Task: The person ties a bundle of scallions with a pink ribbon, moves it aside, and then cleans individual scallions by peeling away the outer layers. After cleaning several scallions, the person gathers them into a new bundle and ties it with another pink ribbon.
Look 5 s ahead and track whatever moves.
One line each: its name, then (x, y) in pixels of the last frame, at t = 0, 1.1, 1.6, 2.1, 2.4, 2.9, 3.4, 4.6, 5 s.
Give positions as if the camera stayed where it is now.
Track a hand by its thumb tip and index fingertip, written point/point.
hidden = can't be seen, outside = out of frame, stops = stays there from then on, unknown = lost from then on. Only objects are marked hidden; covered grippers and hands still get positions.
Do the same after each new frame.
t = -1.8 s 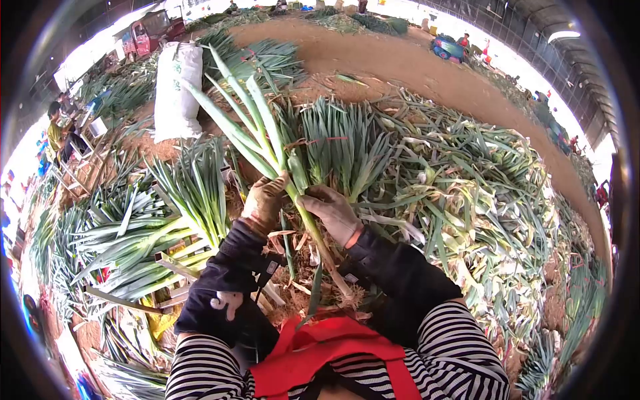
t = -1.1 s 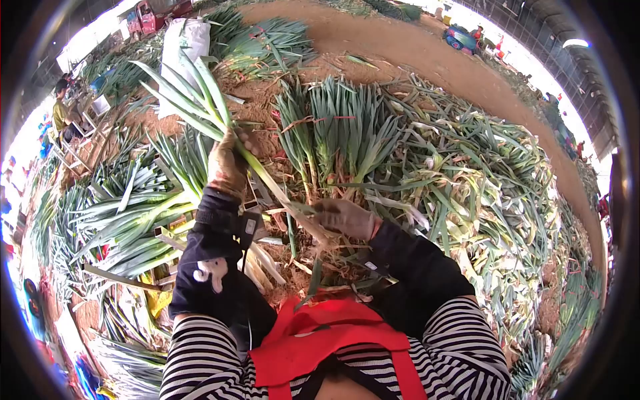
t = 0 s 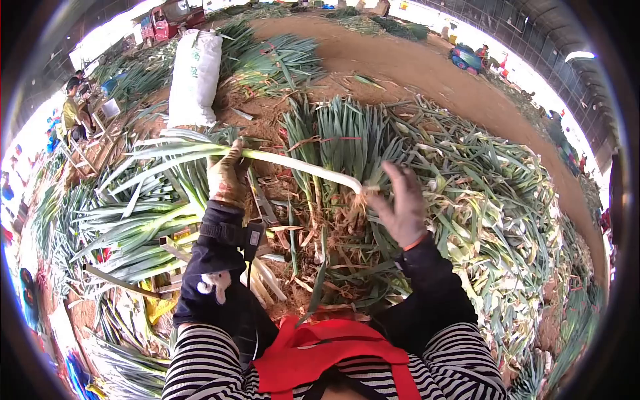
scallion with roots: (235, 152) (269, 164) (245, 160) (226, 160) (228, 166) (226, 165) (217, 174) hidden hidden
left hand: (235, 145)/(232, 143) (306, 172)/(291, 164) (269, 164)/(260, 158) (240, 155)/(235, 152) (237, 158)/(232, 152) (233, 158)/(230, 153) (214, 156)/(217, 159) (253, 179)/(251, 175) (248, 186)/(250, 186)
right hand: (370, 198)/(389, 165) (327, 184)/(334, 193) (345, 177)/(318, 202) (337, 203)/(329, 200) (354, 188)/(340, 185) (359, 187)/(348, 191) (342, 204)/(336, 202) (308, 223)/(314, 213) (310, 230)/(322, 225)

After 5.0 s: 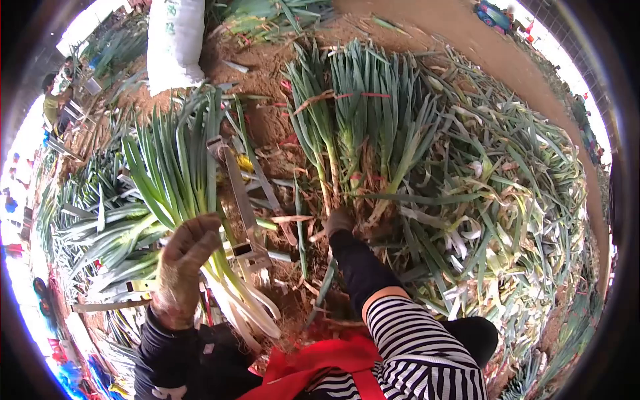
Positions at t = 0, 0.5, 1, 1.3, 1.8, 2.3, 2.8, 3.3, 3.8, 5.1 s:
thick leafy scallion: (328, 152) (367, 207) outside hidden hidden hidden outside (226, 348) (117, 263) outside
unpeeled scallion: (315, 155) (342, 156) (349, 264) stops
outer scallion leaf: hidden hidden hidden hidden hidden hidden (330, 167) (379, 221) (539, 227) hidden
left hand: (209, 234)/(216, 225) (225, 262)/(235, 248) (310, 234)/(313, 225) (331, 199)/(339, 197) (350, 209)/(351, 193) (332, 203)/(336, 192) (296, 215)/(316, 200) (197, 199)/(231, 175) (89, 200)/(102, 165) (224, 320)/(293, 216)
right hand: (323, 223)/(339, 214) (366, 216)/(368, 213) (419, 268)/(403, 268) (375, 373)/(383, 350) (368, 286)/(361, 257) (366, 288)/(346, 278) (367, 270)/(366, 258) (421, 266)/(392, 275) (547, 217)/(539, 205) (328, 333)/(337, 311)

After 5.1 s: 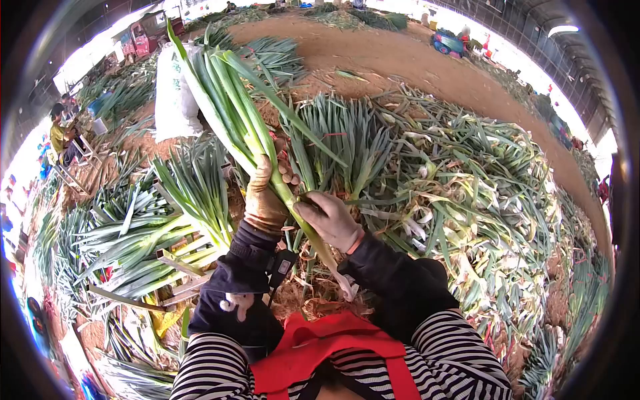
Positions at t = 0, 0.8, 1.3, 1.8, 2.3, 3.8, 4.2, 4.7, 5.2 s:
thick leafy scallion: (273, 178) (287, 186) (289, 185) (241, 178) (202, 174) (232, 184) (205, 190) (190, 202) (205, 232)
left hand: (261, 159)/(280, 144) (265, 166)/(298, 150) (272, 160)/(300, 153) (210, 150)/(232, 133) (171, 153)/(189, 136) (211, 149)/(219, 147) (177, 153)/(181, 159) (167, 164)/(174, 169) (208, 222)/(196, 221)
right hand: (298, 210)/(302, 204) (304, 221)/(299, 237) (316, 263)/(314, 264) (364, 283)/(365, 281) (361, 253)/(367, 251) (335, 198)/(328, 202) (330, 252)/(335, 248) (333, 250)/(337, 236) (253, 306)/(260, 300)

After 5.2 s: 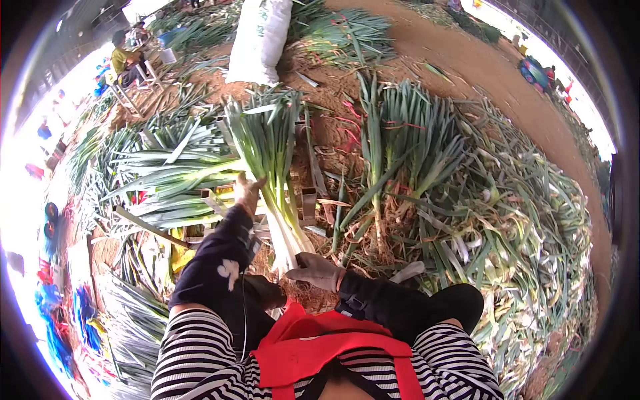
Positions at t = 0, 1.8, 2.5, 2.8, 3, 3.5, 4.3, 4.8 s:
bunch of peeled scallions: (275, 190) (235, 159) hidden hidden outside outside hidden hidden
left hand: (266, 175)/(253, 170) (227, 168)/(237, 180) unknown
right hand: (287, 276)/(295, 271) (354, 290)/(348, 303) (253, 365)/(243, 369) unknown

